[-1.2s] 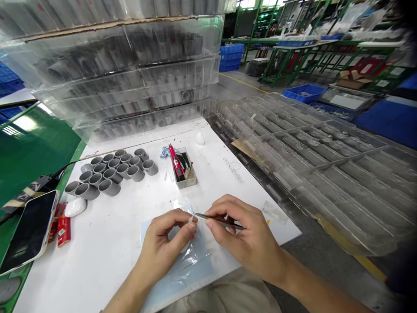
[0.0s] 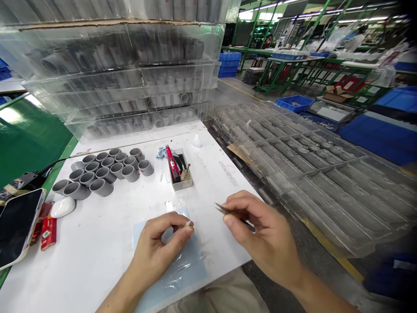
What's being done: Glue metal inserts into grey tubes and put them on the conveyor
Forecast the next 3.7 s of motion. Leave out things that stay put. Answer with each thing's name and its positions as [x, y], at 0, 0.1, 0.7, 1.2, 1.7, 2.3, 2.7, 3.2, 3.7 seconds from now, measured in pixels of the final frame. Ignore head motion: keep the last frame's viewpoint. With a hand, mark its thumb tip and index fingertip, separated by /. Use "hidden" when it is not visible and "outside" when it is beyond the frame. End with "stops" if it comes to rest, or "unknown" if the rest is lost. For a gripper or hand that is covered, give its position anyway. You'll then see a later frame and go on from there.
metal tweezers with yellow grip: [235, 214] [230, 222] [221, 226] [221, 225] [237, 202] [223, 228] [222, 234] [221, 235] [222, 231]
white plastic glue bottle: [186, 226] [187, 226] [188, 228] [188, 228] [188, 228] [189, 230] [190, 233] [190, 235] [188, 230]
left hand: [190, 225]/[191, 233] [190, 225]/[191, 232] [193, 229]/[192, 234] [193, 228]/[193, 233] [191, 228]/[192, 233] [193, 234]/[198, 232] [194, 237]/[201, 236] [195, 239]/[201, 237] [192, 233]/[197, 232]
right hand: [226, 213]/[223, 211] [218, 222]/[216, 219] [211, 227]/[209, 226] [212, 224]/[209, 224] [233, 204]/[230, 207] [213, 233]/[209, 228] [213, 239]/[209, 232] [212, 242]/[207, 235] [213, 240]/[210, 231]

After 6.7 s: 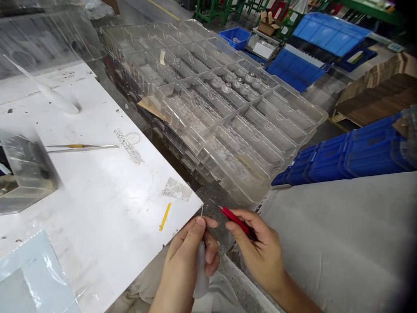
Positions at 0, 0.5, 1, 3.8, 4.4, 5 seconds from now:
red utility knife: [237, 223] [233, 221] [233, 222] outside outside outside
white plastic glue bottle: [201, 270] [201, 267] [201, 267] hidden hidden [30, 289]
right hand: [229, 222]/[229, 213] [226, 222]/[222, 210] [225, 222]/[221, 210] outside unknown

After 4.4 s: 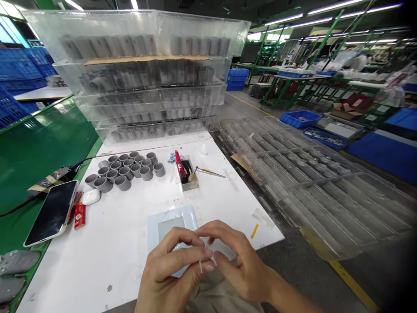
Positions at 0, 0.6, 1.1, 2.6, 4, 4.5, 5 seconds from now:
white plastic glue bottle: [207, 263] [210, 224] [225, 216] [215, 213] [206, 213] [232, 237] [225, 237]
grey tube with red mark: [123, 183] [123, 183] [140, 194] [169, 231] [170, 234] [176, 253] [176, 255]
left hand: [207, 262]/[216, 258] [129, 184]/[132, 192] [142, 197]/[136, 205] [170, 238]/[172, 222] [171, 241]/[173, 222] [177, 257]/[176, 238] [175, 266]/[178, 238]
right hand: [212, 256]/[196, 237] [207, 226]/[202, 222] [215, 216]/[210, 208] [198, 212]/[198, 214] [202, 212]/[194, 215] [239, 237]/[219, 230] [229, 236]/[212, 232]

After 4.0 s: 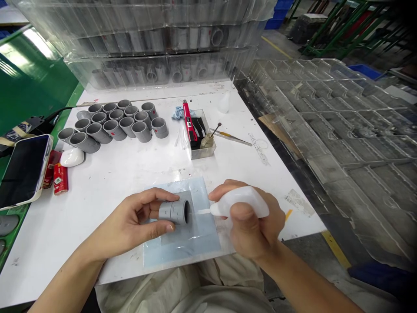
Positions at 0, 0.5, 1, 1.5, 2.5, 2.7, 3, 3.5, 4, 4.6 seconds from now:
white plastic glue bottle: [240, 203] [287, 250] [268, 243] hidden [271, 228] [266, 229] [264, 236] [263, 236] [262, 238] [271, 230]
grey tube with red mark: [174, 212] [182, 236] [181, 237] stops
left hand: [174, 223]/[178, 199] [183, 246]/[181, 219] [179, 249]/[185, 220] [181, 249]/[187, 222] [181, 250]/[192, 229] [179, 251]/[189, 231] [178, 251]/[189, 233] [178, 251]/[188, 233] [178, 251]/[188, 231] [179, 248]/[184, 225]
right hand: [234, 204]/[213, 200] [301, 252]/[257, 231] [276, 243]/[242, 228] unknown

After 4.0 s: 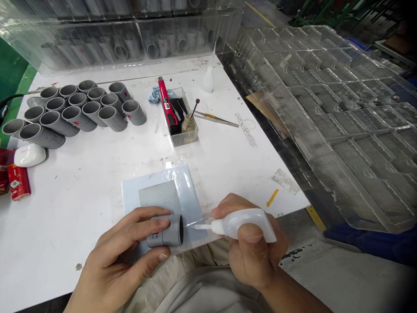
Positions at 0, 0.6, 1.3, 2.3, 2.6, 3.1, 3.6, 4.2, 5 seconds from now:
white plastic glue bottle: [244, 225] [254, 217] [245, 218] [252, 212] [248, 212] [243, 210] [241, 212] [241, 209] [230, 209]
left hand: [161, 245]/[168, 224] [163, 241]/[165, 219] [164, 246]/[169, 225] [162, 245]/[165, 241] [162, 246]/[165, 229] [163, 246]/[166, 229] [163, 247]/[165, 230] [153, 241]/[160, 238] [151, 235]/[155, 244]
right hand: [242, 229]/[216, 217] [265, 213]/[227, 212] [244, 219]/[218, 212] [260, 208]/[225, 213] [253, 209]/[221, 208] [244, 209]/[218, 205] [241, 207]/[216, 215] [241, 201]/[217, 214] [225, 201]/[205, 214]

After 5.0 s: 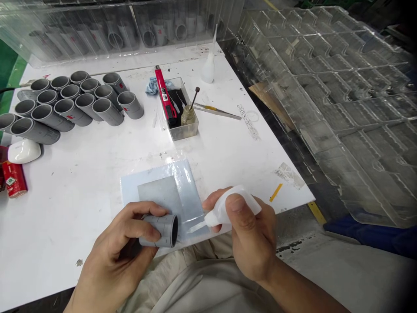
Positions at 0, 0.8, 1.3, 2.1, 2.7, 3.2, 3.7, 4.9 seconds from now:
white plastic glue bottle: [232, 205] [226, 205] [230, 205] [229, 204] [229, 205] [241, 202] [235, 204] [237, 199]
left hand: [150, 232]/[155, 241] [151, 235]/[154, 241] [151, 236]/[154, 242] [150, 235]/[153, 242] [150, 234]/[154, 240] [153, 234]/[156, 225] stops
right hand: [227, 197]/[205, 211] [219, 197]/[201, 212] [225, 199]/[205, 209] [226, 196]/[205, 209] [223, 199]/[206, 208] [246, 189]/[214, 204] [235, 193]/[208, 209] [238, 191]/[210, 195]

